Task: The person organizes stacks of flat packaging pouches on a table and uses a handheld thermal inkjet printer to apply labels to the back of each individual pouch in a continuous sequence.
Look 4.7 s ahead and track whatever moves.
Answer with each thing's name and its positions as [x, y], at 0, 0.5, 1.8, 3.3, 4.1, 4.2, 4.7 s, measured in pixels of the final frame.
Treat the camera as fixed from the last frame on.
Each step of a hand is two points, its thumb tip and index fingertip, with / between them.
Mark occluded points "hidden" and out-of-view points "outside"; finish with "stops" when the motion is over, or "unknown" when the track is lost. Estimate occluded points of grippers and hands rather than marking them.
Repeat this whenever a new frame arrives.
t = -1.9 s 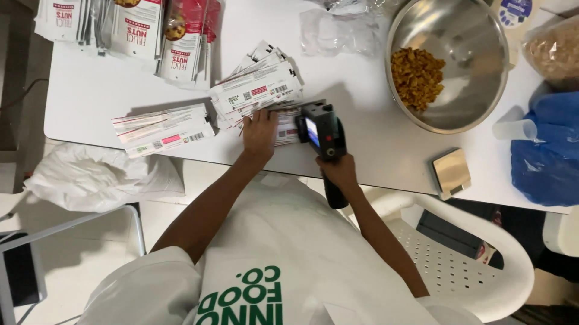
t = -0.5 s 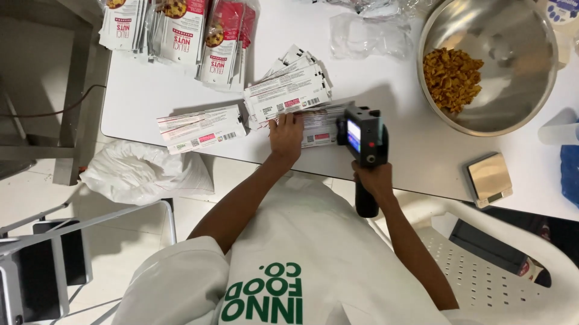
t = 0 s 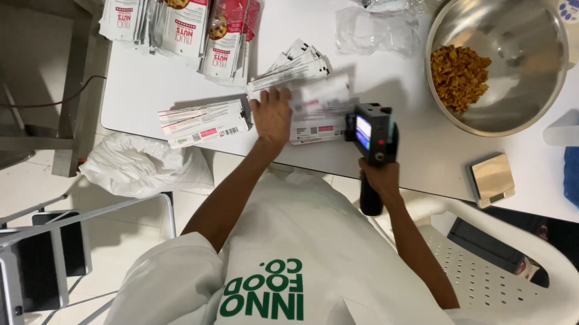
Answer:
black handheld inkjet printer: [374, 138] [377, 136] [346, 135] [352, 136] [380, 135] [372, 137] [375, 136]
white pouch with barcode: hidden hidden hidden hidden [327, 108] [312, 88] [296, 78]
left hand: [286, 111]/[286, 101] [287, 115]/[287, 104] [296, 116]/[299, 119] [299, 127]/[300, 116] [299, 117]/[297, 114] [288, 110]/[288, 100] [287, 109]/[288, 98]
right hand: [359, 161]/[364, 166] [360, 162]/[363, 166] [339, 162]/[343, 166] [341, 161]/[343, 165] [360, 162]/[365, 164] [355, 163]/[357, 166] [355, 163]/[361, 164]

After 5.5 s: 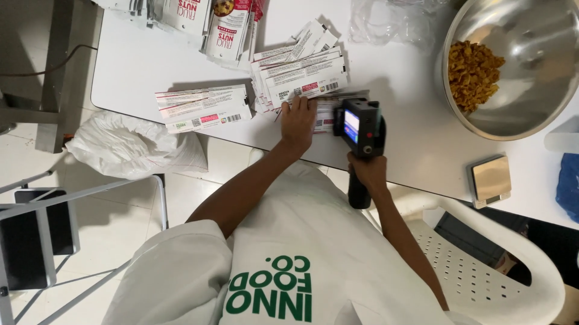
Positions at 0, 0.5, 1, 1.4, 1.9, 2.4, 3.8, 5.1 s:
black handheld inkjet printer: [361, 131] [357, 128] [358, 130] [402, 134] [372, 130] [365, 131] [375, 132] [398, 132]
white pouch with barcode: hidden hidden hidden [333, 115] [306, 76] hidden hidden hidden
left hand: [306, 104]/[311, 108] [304, 105]/[308, 107] [305, 103]/[307, 108] [304, 112]/[307, 110] [308, 109]/[310, 112] [306, 107]/[311, 111] [295, 93]/[300, 85] [305, 103]/[309, 107]
right hand: [349, 158]/[351, 160] [345, 154]/[347, 160] [346, 156]/[349, 161] [376, 159]/[377, 164] [357, 157]/[360, 163] [353, 158]/[355, 161] [357, 160]/[359, 164] [374, 159]/[378, 163]

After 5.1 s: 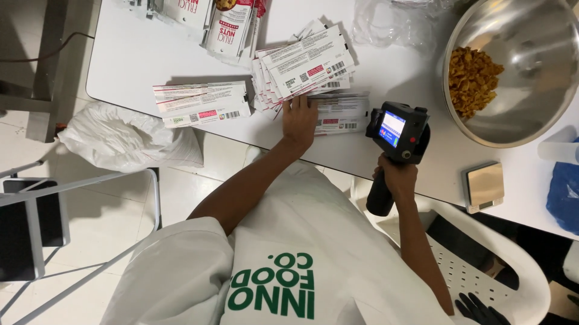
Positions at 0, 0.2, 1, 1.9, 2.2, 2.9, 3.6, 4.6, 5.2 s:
black handheld inkjet printer: [400, 135] [400, 135] [364, 128] [386, 134] [356, 129] [399, 148] [397, 146] [371, 133] [376, 134]
loose pile of white pouches: [303, 66] [303, 66] [303, 66] [303, 66] [303, 66] [312, 37] [310, 45] stops
white pouch with barcode: hidden hidden hidden [334, 116] [317, 76] hidden hidden hidden hidden
left hand: [307, 102]/[311, 106] [311, 106]/[314, 106] [306, 103]/[308, 97] [307, 113]/[313, 117] [312, 99]/[316, 108] [282, 65]/[289, 46] [337, 125]/[345, 90] [315, 115]/[317, 110] [314, 110]/[323, 92]
right hand: [375, 161]/[378, 164] [374, 161]/[376, 164] [348, 155]/[351, 158] [367, 159]/[371, 163] [345, 156]/[349, 162] [377, 173]/[380, 175] [369, 170]/[370, 174] [356, 158]/[357, 164] [357, 161]/[359, 168]

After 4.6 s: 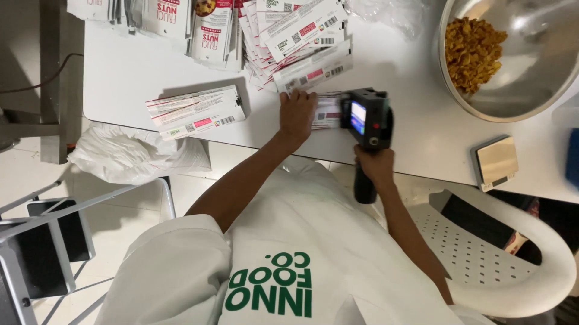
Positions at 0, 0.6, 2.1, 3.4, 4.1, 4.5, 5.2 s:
black handheld inkjet printer: [368, 123] [373, 124] [351, 125] [379, 124] [398, 126] [397, 130] [382, 125]
left hand: [310, 111]/[311, 105] [308, 106]/[314, 87] [304, 114]/[305, 108] [309, 109]/[314, 108] [308, 113]/[300, 83] [304, 115]/[305, 113] [307, 111]/[310, 112]
right hand: [356, 151]/[358, 156] [356, 154]/[359, 160] [342, 154]/[344, 158] [363, 152]/[367, 160] [376, 155]/[380, 158] [375, 160]/[377, 164] [363, 155]/[366, 160]

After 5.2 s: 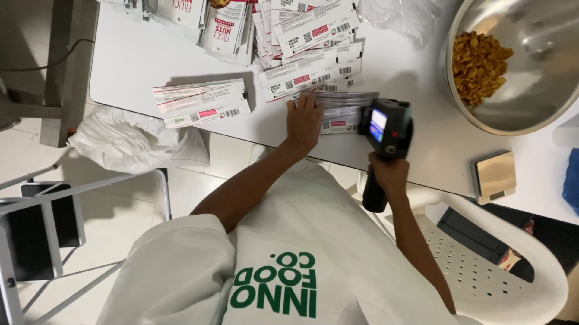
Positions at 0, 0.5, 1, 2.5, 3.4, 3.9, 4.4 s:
black handheld inkjet printer: [387, 131] [368, 129] [361, 131] [373, 128] [400, 128] [395, 129] [384, 127]
left hand: [314, 112]/[317, 113] [317, 102]/[321, 108] [316, 112]/[315, 107] [320, 110]/[320, 95] [316, 100]/[316, 102] [315, 109]/[318, 104] [315, 106]/[319, 106]
right hand: [367, 159]/[369, 165] [353, 157]/[354, 164] [350, 159]/[352, 163] [356, 158]/[359, 163] [374, 156]/[377, 162] [370, 157]/[375, 162] [364, 157]/[369, 162]

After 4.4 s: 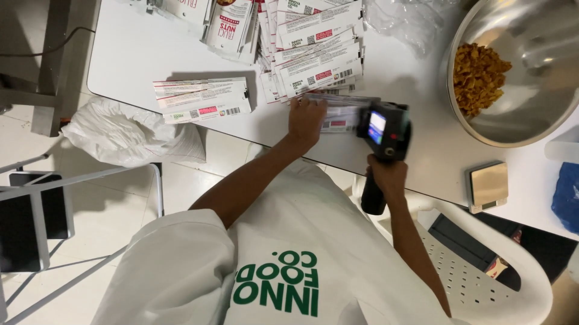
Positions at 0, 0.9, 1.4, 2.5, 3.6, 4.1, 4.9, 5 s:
black handheld inkjet printer: [385, 133] [363, 126] [419, 135] [362, 126] [389, 128] [397, 129] [360, 126] [369, 127]
left hand: [318, 108]/[321, 108] [314, 97]/[320, 98] [318, 107]/[320, 102] [320, 95]/[322, 97] [309, 91]/[311, 77] [309, 98]/[315, 82] [316, 107]/[318, 102] [317, 106]/[319, 105]
right hand: [364, 161]/[368, 166] [347, 153]/[350, 160] [388, 161]/[390, 166] [347, 153]/[351, 158] [366, 155]/[369, 162] [370, 156]/[372, 162] [348, 153]/[350, 158] [357, 153]/[358, 159]

